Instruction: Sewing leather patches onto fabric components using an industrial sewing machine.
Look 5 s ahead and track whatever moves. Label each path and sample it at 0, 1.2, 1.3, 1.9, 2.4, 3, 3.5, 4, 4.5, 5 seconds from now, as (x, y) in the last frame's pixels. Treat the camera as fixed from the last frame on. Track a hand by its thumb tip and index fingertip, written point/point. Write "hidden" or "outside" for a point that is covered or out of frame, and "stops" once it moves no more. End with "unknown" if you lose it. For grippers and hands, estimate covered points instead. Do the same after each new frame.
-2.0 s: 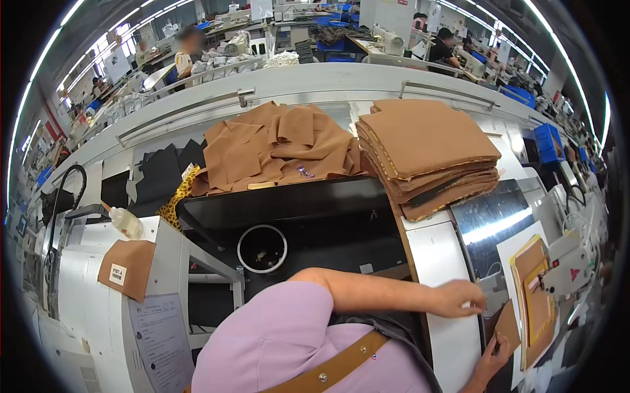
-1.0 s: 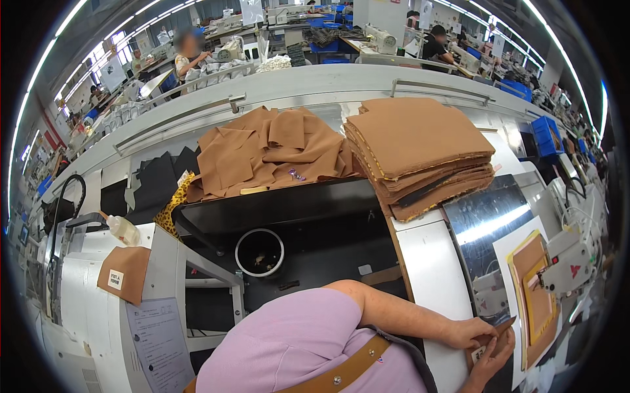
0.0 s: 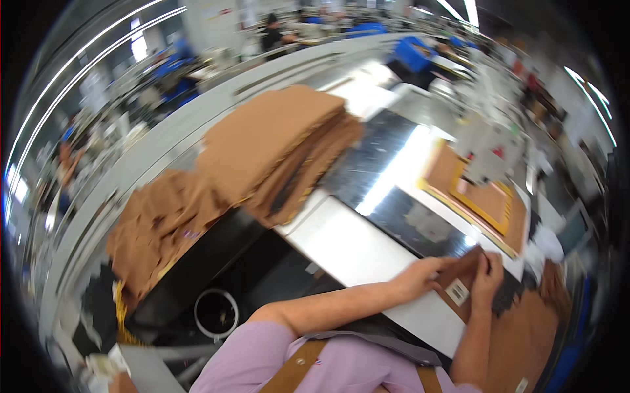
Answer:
brown patch with white BIMBA Y LOLA label: (463, 282) (445, 269) (448, 260) (472, 231) (484, 212) (478, 201) stops
left hand: (437, 287)/(455, 257) (436, 224)/(434, 223) (440, 215)/(437, 214) (447, 190)/(444, 188) (476, 187)/(472, 185) (473, 171)/(470, 165) (473, 169)/(471, 167) (464, 172)/(468, 170) (458, 181)/(465, 175) (457, 186)/(463, 178)
right hand: (483, 258)/(483, 257) (474, 265)/(476, 264) (482, 260)/(482, 262) (502, 213)/(500, 217) (501, 193)/(501, 199) (500, 198)/(500, 200) (501, 198)/(501, 198) (504, 196)/(505, 195) (483, 196)/(493, 200) (481, 195)/(491, 195)

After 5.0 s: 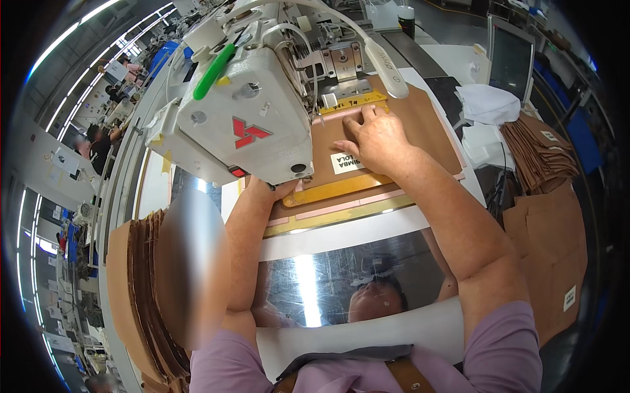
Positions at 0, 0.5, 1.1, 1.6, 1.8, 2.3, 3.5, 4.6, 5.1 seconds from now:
brown patch with white BIMBA Y LOLA label: (343, 146) (339, 144) (346, 150) (358, 135) hidden hidden (327, 151) (340, 147) (338, 157)
left hand: (302, 162)/(301, 143) (305, 170)/(301, 152) (333, 195)/(321, 175) (344, 183)/(335, 173) (343, 182)/(336, 175) (342, 186)/(331, 168) (322, 197)/(312, 174) (344, 206)/(316, 179) (352, 208)/(321, 182)
right hand: (337, 144)/(355, 123) (322, 162)/(319, 129) (336, 141)/(335, 133) (352, 128)/(347, 117) (359, 123)/(359, 113) (356, 126)/(353, 118) (324, 154)/(330, 130) (311, 161)/(306, 130) (317, 151)/(310, 136)

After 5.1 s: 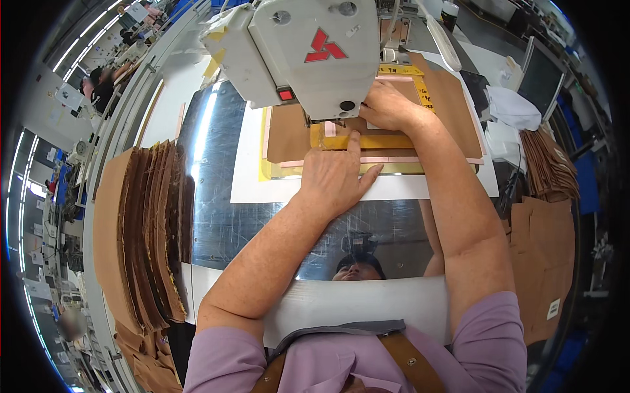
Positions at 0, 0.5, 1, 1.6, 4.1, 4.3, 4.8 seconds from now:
brown patch with white BIMBA Y LOLA label: (369, 116) (363, 112) hidden hidden (374, 108) (377, 108) (375, 103)
left hand: (377, 167)/(349, 136) (383, 172)/(353, 133) (408, 158)/(370, 126) (392, 168)/(352, 133) (382, 171)/(346, 129) (381, 170)/(345, 132) (379, 162)/(346, 128)
right hand: (349, 107)/(342, 91) (354, 112)/(354, 96) (382, 102)/(382, 96) (359, 117)/(363, 97) (347, 126)/(346, 89) stops

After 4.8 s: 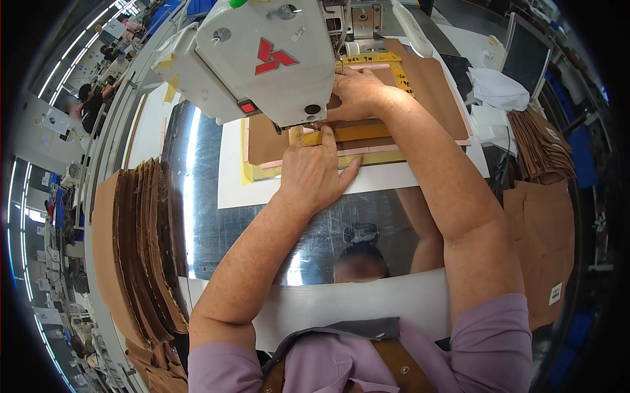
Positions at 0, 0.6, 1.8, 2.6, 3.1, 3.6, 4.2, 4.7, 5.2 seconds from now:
brown patch with white BIMBA Y LOLA label: (349, 98) (357, 110) (366, 155) (366, 159) (367, 159) (353, 161) (324, 163) (299, 166) (286, 170)
left hand: (358, 160)/(321, 128) (361, 175)/(327, 140) (346, 238)/(323, 192) (347, 172)/(325, 137) (345, 172)/(325, 140) (331, 173)/(311, 136) (305, 176)/(281, 139) (279, 177)/(255, 142) (260, 180)/(242, 147)
right hand: (322, 122)/(320, 87) (326, 111)/(326, 94) (337, 158)/(332, 128) (364, 159)/(366, 129) (371, 158)/(384, 124) (361, 158)/(372, 124) (336, 162)/(350, 126) (336, 159)/(346, 129) (324, 163)/(331, 141)

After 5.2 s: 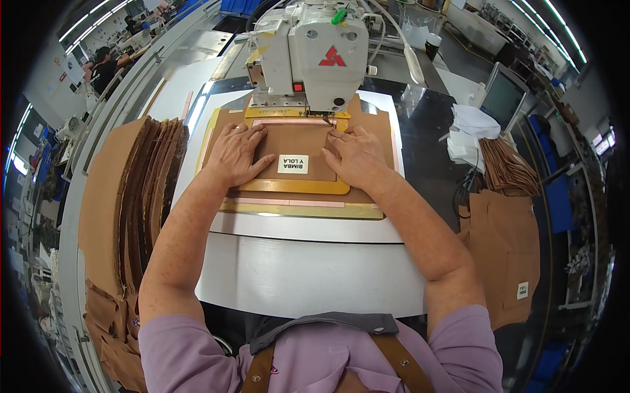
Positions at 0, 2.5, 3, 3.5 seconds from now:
brown patch with white BIMBA Y LOLA label: (293, 153) (306, 132) (308, 126) (299, 135)
right hand: (326, 152)/(333, 138) (346, 129)/(342, 120) (347, 124)/(343, 114) (337, 131)/(334, 122)

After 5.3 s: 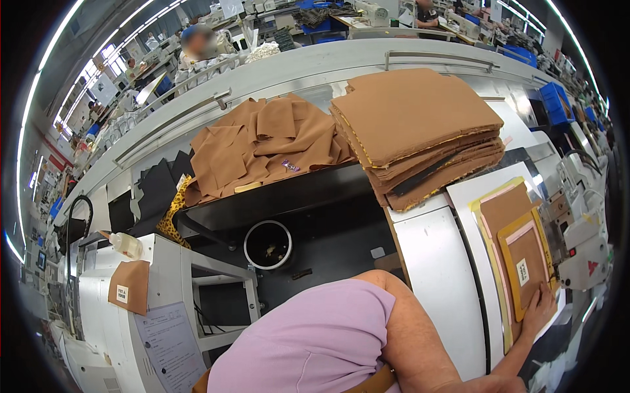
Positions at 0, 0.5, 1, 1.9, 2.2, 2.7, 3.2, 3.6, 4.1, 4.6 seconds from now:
right hand: (540, 294)/(544, 287) (540, 295)/(544, 287) (538, 302)/(543, 294) (546, 292)/(549, 306) (546, 294)/(545, 306) (548, 296)/(545, 303) (549, 296)/(547, 305) (548, 298)/(547, 307) (541, 305)/(541, 318) (543, 304)/(543, 312)

